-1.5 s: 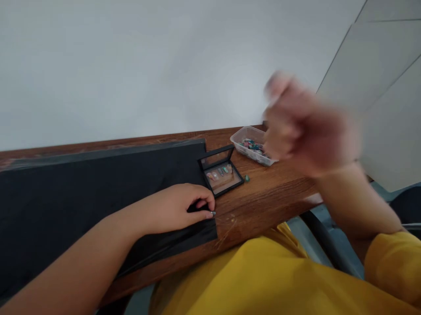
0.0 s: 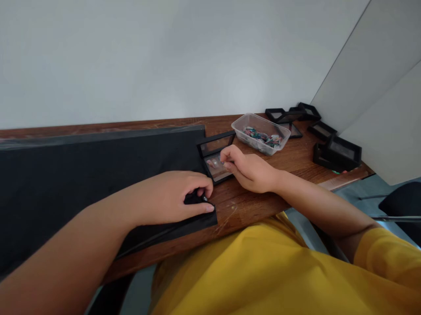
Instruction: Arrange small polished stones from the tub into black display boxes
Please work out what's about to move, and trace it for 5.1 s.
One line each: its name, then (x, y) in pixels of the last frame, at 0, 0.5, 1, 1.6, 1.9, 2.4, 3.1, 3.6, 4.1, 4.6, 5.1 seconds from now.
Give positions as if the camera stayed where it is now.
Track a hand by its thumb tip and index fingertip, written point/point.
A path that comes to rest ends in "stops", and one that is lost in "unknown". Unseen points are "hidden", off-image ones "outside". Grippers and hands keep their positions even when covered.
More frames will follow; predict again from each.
small shiny silver-grey stone: (205, 199) (202, 195) hidden hidden hidden hidden hidden hidden hidden (217, 163) (218, 162)
left hand: (212, 204)/(204, 200) (207, 200)/(194, 198) (205, 199)/(191, 202) (206, 185)/(195, 192) (211, 175)/(200, 179) (216, 172)/(216, 171) (222, 177)/(221, 170) (223, 181)/(223, 173) (220, 180)/(220, 178) (216, 165)/(218, 170) (218, 163)/(217, 162)
right hand: (226, 164)/(223, 163) (227, 164)/(222, 162) (227, 163)/(223, 162) (225, 164)/(220, 167) (227, 157)/(224, 162) (231, 152)/(226, 156) (230, 151)/(226, 156) (230, 152)/(226, 157) (230, 151)/(226, 155) (227, 161)/(223, 164) (227, 163)/(222, 165)

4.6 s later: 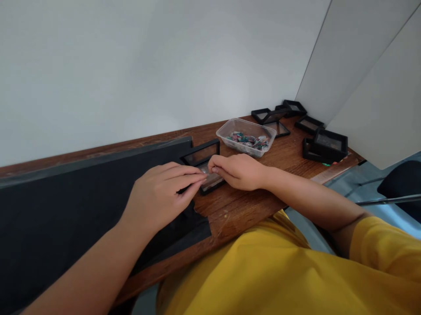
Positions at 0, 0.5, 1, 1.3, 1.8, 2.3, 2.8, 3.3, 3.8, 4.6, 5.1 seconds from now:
small shiny silver-grey stone: (205, 173) (205, 173) (205, 175) (206, 177) (204, 176) (201, 176) (200, 177) (205, 181) (211, 188) (208, 187) (206, 186)
left hand: (202, 177)/(208, 180) (205, 174)/(204, 172) (203, 172)/(200, 167) (205, 174)/(204, 172) (208, 179)/(206, 171) (202, 180)/(208, 170) (204, 180)/(209, 169) (206, 183)/(210, 178) (209, 185)/(210, 186) (212, 187)/(203, 192) (199, 181)/(191, 186)
right hand: (214, 170)/(212, 173) (214, 172)/(210, 174) (209, 177)/(209, 179) (207, 180)/(210, 181) (208, 180)/(209, 181) (208, 181)/(208, 182) (209, 176)/(208, 177) (213, 167)/(213, 171) (213, 164)/(218, 169) stops

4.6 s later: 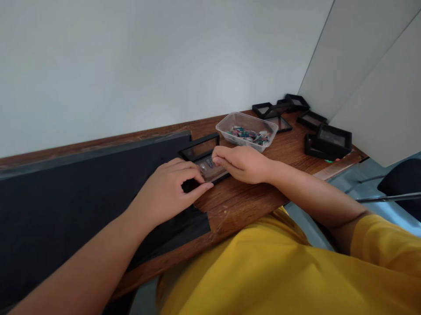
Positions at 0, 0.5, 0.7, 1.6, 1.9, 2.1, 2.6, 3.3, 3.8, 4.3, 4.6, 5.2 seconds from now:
left hand: (211, 182)/(202, 187) (198, 176)/(190, 181) (200, 178)/(201, 173) (205, 182)/(209, 181) (204, 182)/(206, 175) (197, 173)/(197, 168) (187, 165)/(185, 162) (192, 169)/(194, 164) (191, 170)/(194, 168) (195, 172)/(196, 173) stops
right hand: (213, 160)/(219, 166) (213, 159)/(218, 165) (214, 157)/(218, 163) (215, 158)/(221, 156) (213, 166)/(213, 164) (199, 164)/(196, 161) (173, 162)/(169, 163) (184, 167)/(183, 170) (186, 171)/(185, 173) (190, 175)/(190, 178) (188, 175)/(194, 179) (184, 175)/(194, 180)

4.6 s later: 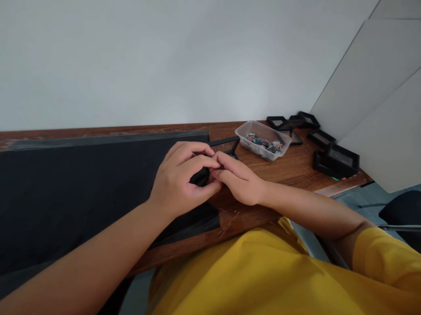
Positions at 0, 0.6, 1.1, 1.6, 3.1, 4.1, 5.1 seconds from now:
right hand: (212, 170)/(216, 175) (209, 170)/(216, 175) (205, 172)/(214, 174) (204, 165)/(210, 174) (203, 173)/(207, 173) (203, 174)/(208, 176) (203, 176)/(208, 178)

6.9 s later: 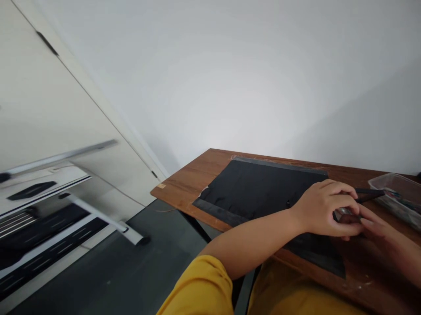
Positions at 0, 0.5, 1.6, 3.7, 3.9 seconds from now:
left hand: (358, 225)/(352, 218) (363, 228)/(349, 216) (354, 212)/(349, 203) unknown
right hand: (351, 217)/(333, 206) (362, 210)/(334, 225) (369, 197)/(357, 207) unknown

